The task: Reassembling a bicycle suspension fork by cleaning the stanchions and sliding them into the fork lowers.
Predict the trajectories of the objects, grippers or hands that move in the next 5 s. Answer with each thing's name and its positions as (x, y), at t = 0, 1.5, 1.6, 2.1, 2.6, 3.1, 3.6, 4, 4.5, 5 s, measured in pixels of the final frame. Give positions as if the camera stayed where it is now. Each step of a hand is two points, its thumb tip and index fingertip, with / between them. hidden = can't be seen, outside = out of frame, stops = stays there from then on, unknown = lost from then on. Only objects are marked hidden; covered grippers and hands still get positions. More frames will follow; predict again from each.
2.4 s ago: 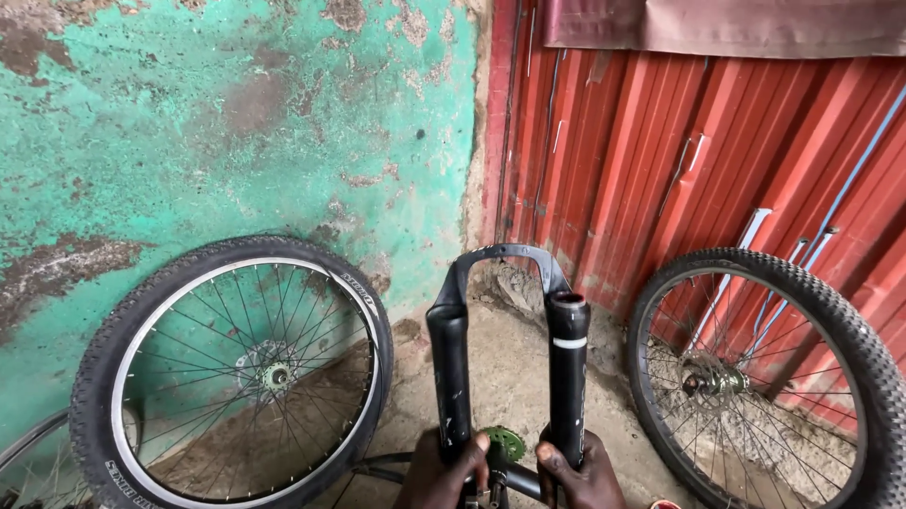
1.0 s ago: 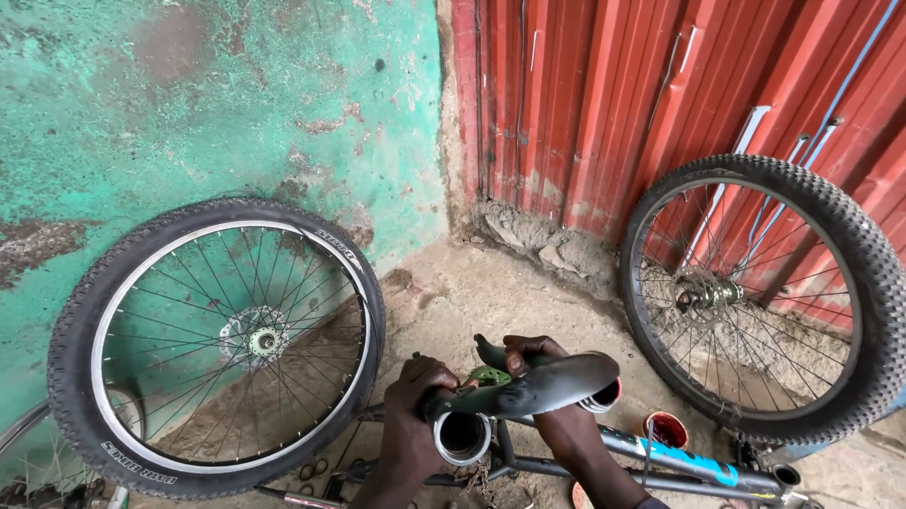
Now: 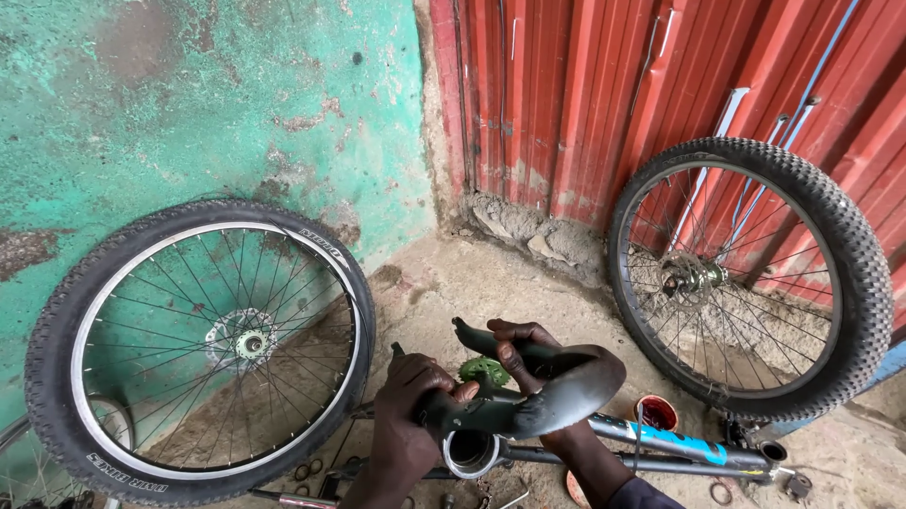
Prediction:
black suspension fork lowers: (521, 400) (475, 347) (483, 338) (423, 288) (491, 295) (494, 314) (377, 278) (372, 280) (484, 302) (492, 293)
left hand: (477, 399)/(452, 397) (449, 372)/(429, 340) (453, 364)/(442, 348) (410, 321)/(401, 327) (469, 323)/(447, 325) (471, 328)/(449, 334) (368, 309)/(361, 326) (371, 314)/(361, 333) (466, 322)/(449, 340) (471, 340)/(443, 331)
right hand: (499, 349)/(494, 343) (480, 356)/(487, 345) (487, 357)/(491, 338) (498, 322)/(533, 296) (487, 331)/(492, 319) (489, 339)/(505, 340) (573, 292)/(586, 278) (531, 317)/(549, 295) (487, 336)/(502, 343) (508, 322)/(525, 336)

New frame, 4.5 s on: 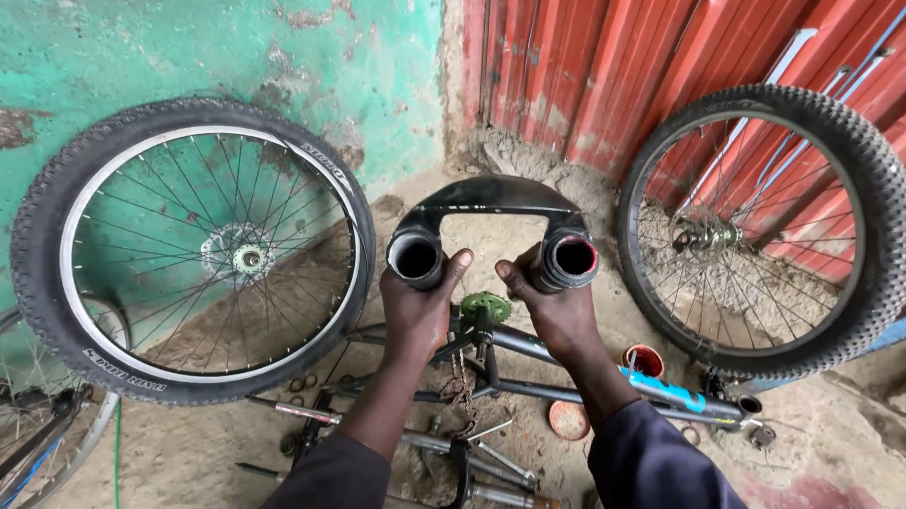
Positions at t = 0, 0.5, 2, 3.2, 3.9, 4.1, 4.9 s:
black suspension fork lowers: (493, 233) (501, 226) (498, 151) (566, 147) (494, 238) (480, 238) (426, 255)
left hand: (472, 252)/(453, 270) (473, 274)/(444, 262) (405, 226)/(429, 233) (463, 259)/(475, 261) (459, 283)/(452, 268) (447, 274)/(433, 259) (408, 237)/(420, 249)
right hand: (492, 268)/(508, 277) (516, 256)/(533, 272) (530, 240)/(534, 280) (557, 221)/(552, 248) (493, 278)/(507, 285) (484, 290)/(493, 286) (454, 330)/(450, 322)

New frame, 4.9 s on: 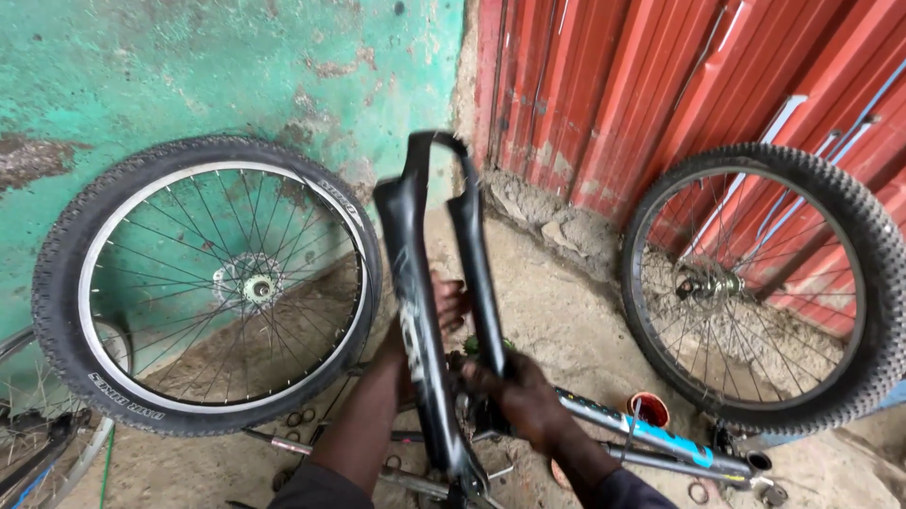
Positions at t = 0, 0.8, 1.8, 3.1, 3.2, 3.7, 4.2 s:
black suspension fork lowers: (444, 297) (540, 276) (554, 280) (551, 289) (550, 296) (548, 299) (482, 189)
left hand: (427, 279)/(439, 291) (496, 299)/(471, 321) (495, 310)/(483, 320) (498, 306)/(487, 304) (497, 306)/(487, 297) (498, 304)/(486, 292) (469, 286)/(462, 307)
right hand: (468, 373)/(463, 364) (556, 284)/(572, 278) (556, 287)/(576, 276) (549, 290)/(575, 283) (551, 291)/(581, 284) (549, 291)/(566, 281) (508, 304)/(540, 305)

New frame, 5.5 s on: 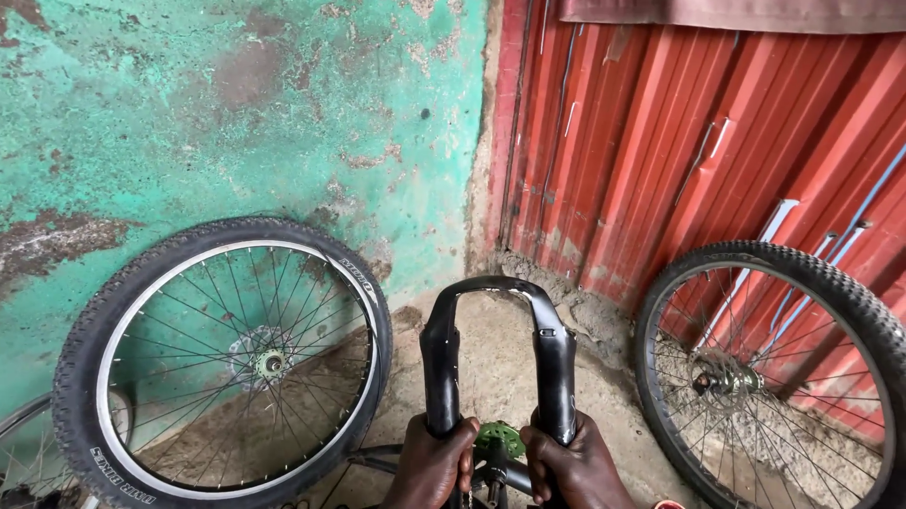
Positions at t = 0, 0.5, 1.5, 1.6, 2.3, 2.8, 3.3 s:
black suspension fork lowers: (498, 370) (511, 379) (435, 476) (441, 460) (473, 446) (452, 481) (464, 422)
left hand: (477, 428)/(474, 436) (483, 434)/(477, 452) (357, 371)/(393, 389) (363, 370)/(399, 369) (479, 445)/(482, 395) (479, 423)/(476, 384) (438, 395)/(413, 395)
right hand: (528, 444)/(538, 438) (529, 435)/(536, 439) outside outside outside/(471, 505) outside (470, 502)/(479, 489)

